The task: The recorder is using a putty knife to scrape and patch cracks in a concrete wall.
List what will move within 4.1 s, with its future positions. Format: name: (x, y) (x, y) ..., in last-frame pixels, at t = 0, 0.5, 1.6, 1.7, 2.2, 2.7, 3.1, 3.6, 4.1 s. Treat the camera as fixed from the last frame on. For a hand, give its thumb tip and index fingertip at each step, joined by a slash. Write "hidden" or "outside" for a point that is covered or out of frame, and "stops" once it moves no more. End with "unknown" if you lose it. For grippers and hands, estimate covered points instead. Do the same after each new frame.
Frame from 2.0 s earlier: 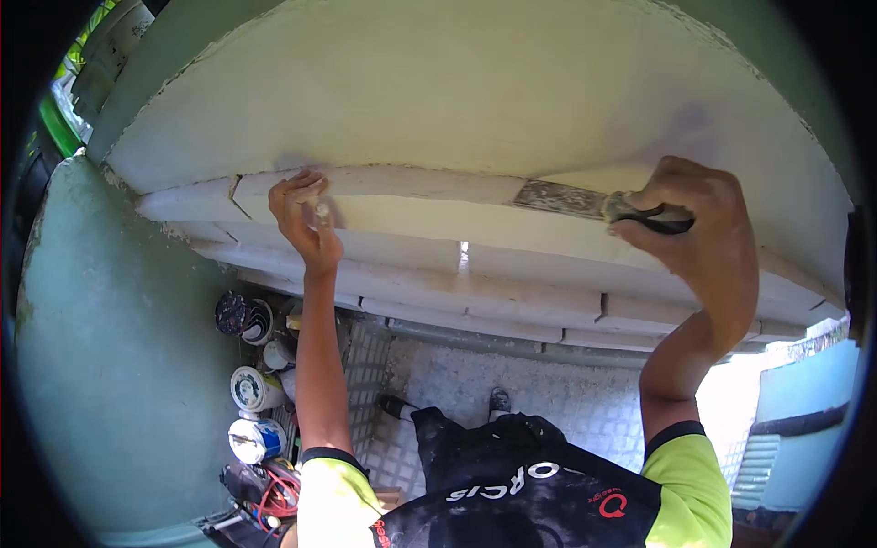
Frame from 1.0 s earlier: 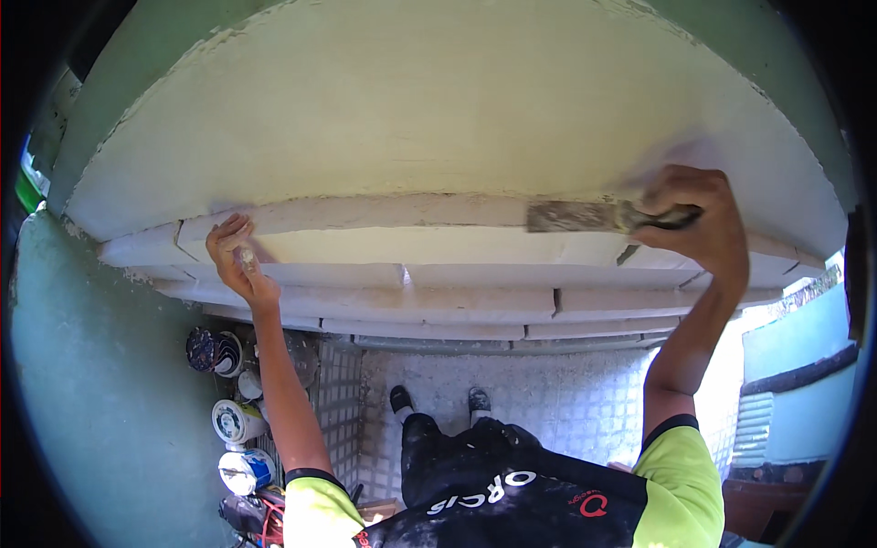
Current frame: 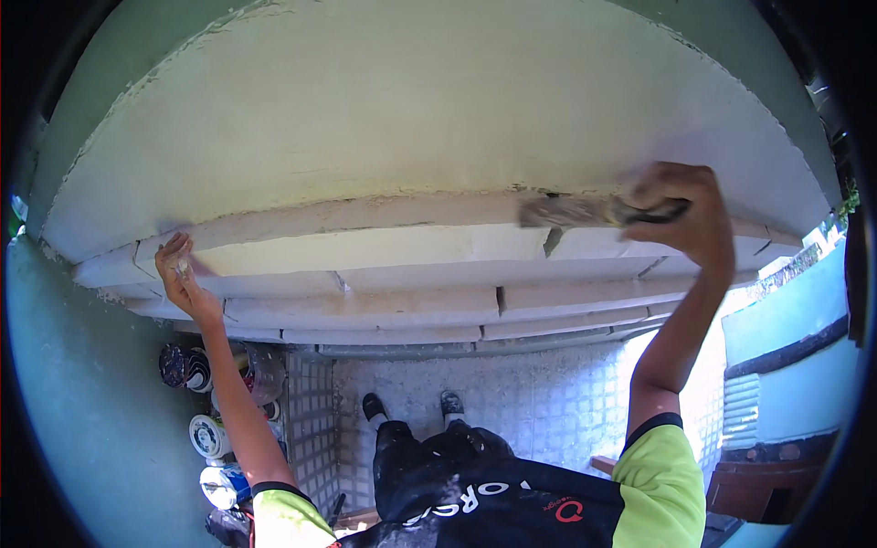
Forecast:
putty knife with black handle: (606, 211) (489, 204) (259, 221) (223, 228) (167, 247) (222, 294) (525, 429) (714, 332) (710, 224)
left hand: (182, 264)/(189, 242) (189, 260)/(194, 243) (294, 415)/(279, 394) (297, 432)/(286, 414) (276, 413)/(271, 395) (169, 318)/(150, 296) (141, 275)/(136, 249) (298, 255)/(288, 215) (352, 276)/(324, 247)
right hand: (620, 236)/(632, 206) (529, 230)/(531, 194) (275, 235)/(265, 209) (240, 242)/(229, 219) (176, 258)/(171, 239) (238, 317)/(232, 289) (522, 455)/(564, 442) (762, 340)/(779, 335) (743, 206)/(756, 212)

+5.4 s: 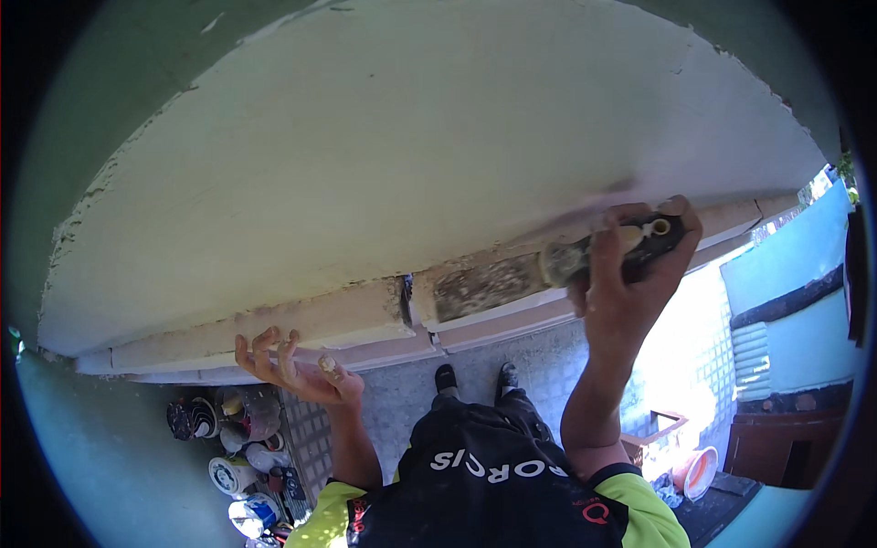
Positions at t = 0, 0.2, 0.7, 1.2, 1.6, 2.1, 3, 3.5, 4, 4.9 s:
putty knife with black handle: (555, 266) (605, 251) (571, 270) (685, 243) (700, 246) (714, 231) (735, 230) (755, 220) (750, 220) (765, 217)
left hand: (326, 362)/(293, 331) (327, 363)/(294, 333) (322, 361)/(286, 335) (312, 362)/(276, 335) (311, 363)/(274, 333) (306, 364)/(268, 334) (299, 374)/(264, 329) (318, 368)/(279, 329) (317, 370)/(274, 331) (259, 342)/(240, 318)
right hand: (610, 221)/(661, 198) (642, 211)/(685, 197) (634, 223)/(678, 202) (710, 212)/(736, 212) (737, 216)/(764, 216) (737, 207)/(756, 210) (763, 212)/(779, 214) (772, 203)/(788, 203) (774, 202)/(789, 205) (780, 204)/(789, 206)

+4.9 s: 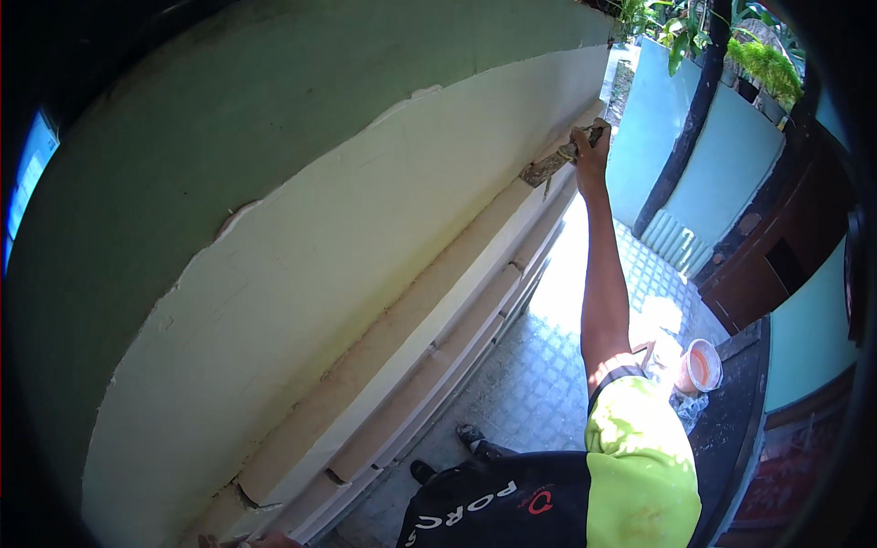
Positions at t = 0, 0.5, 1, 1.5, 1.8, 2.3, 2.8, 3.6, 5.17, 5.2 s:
putty knife with black handle: (563, 156) (568, 152) (542, 164) (545, 178) (471, 226) (398, 299) (330, 369) (618, 401) (566, 148) (561, 154)
left hand: outside/(190, 537) (338, 483)/(299, 467) (333, 468)/(284, 458) (293, 499)/(251, 482) (308, 518)/(269, 503) outside outside (312, 445)/(288, 414) (537, 273)/(523, 265) (539, 267)/(525, 259)
right hand: (570, 131)/(582, 122) (577, 129)/(590, 122) (547, 133)/(561, 122) (557, 148)/(580, 133) (489, 175)/(512, 153) (389, 257)/(422, 225) (320, 326)/(358, 288) (631, 391)/(649, 373) (576, 122)/(581, 109) (573, 124)/(578, 110)

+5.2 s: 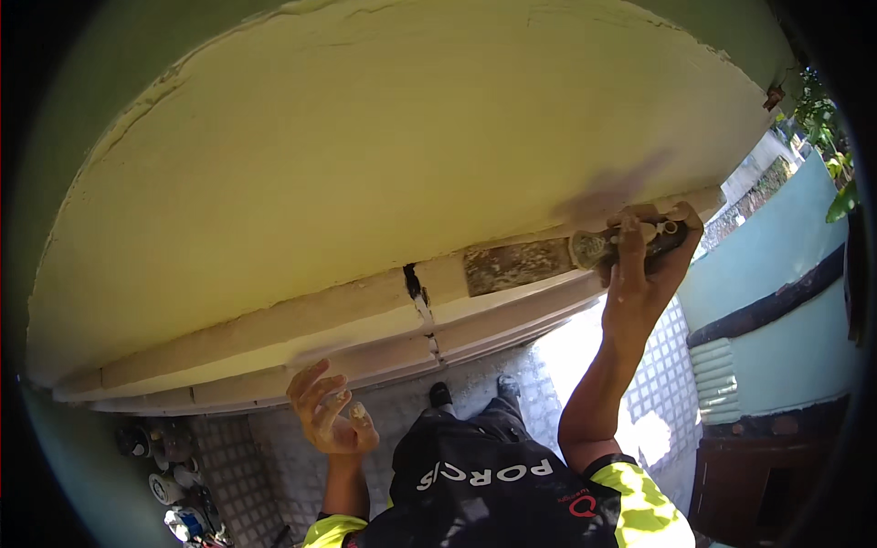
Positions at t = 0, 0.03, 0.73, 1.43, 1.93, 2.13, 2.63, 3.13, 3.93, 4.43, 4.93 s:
putty knife with black handle: (577, 251) (552, 258) (613, 247) (646, 228) (676, 222) (711, 199) (719, 203) (733, 193) (723, 191) (727, 196) (725, 186)
left hand: (355, 405)/(337, 387) (364, 402)/(345, 384) (462, 348)/(455, 322) (485, 327)/(442, 283) (473, 332)/(428, 287) (468, 331)/(419, 285) (451, 333)/(404, 292) (456, 328)/(405, 287) (466, 327)/(414, 287) (458, 329)/(406, 289) (446, 324)/(400, 288)
right hand: (625, 216)/(655, 195) (613, 217)/(644, 194) (654, 199)/(700, 202) (671, 195)/(710, 192) (704, 186)/(738, 186) (724, 175)/(748, 180) (738, 181)/(758, 187) (745, 181)/(760, 186) (737, 167)/(754, 166) (738, 176)/(758, 176) (737, 173)/(752, 176)

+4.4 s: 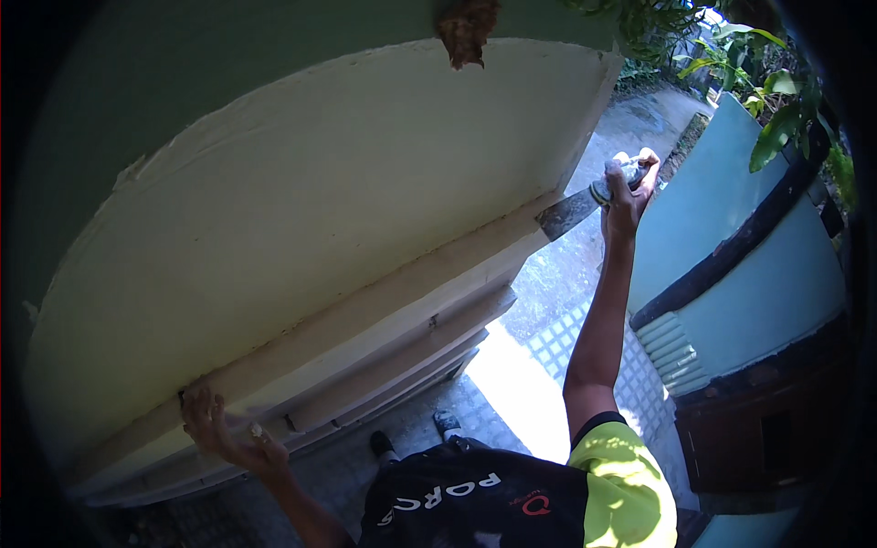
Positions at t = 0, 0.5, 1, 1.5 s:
putty knife with black handle: (593, 196) (598, 181) (564, 343) (575, 373)
left hand: (252, 427)/(212, 396) (245, 423)/(208, 395) (369, 380)/(333, 340) (618, 323)/(631, 298)
right hand: (605, 166)/(636, 157) (609, 161)/(633, 157) (580, 335)/(583, 344) (578, 371)/(592, 365)

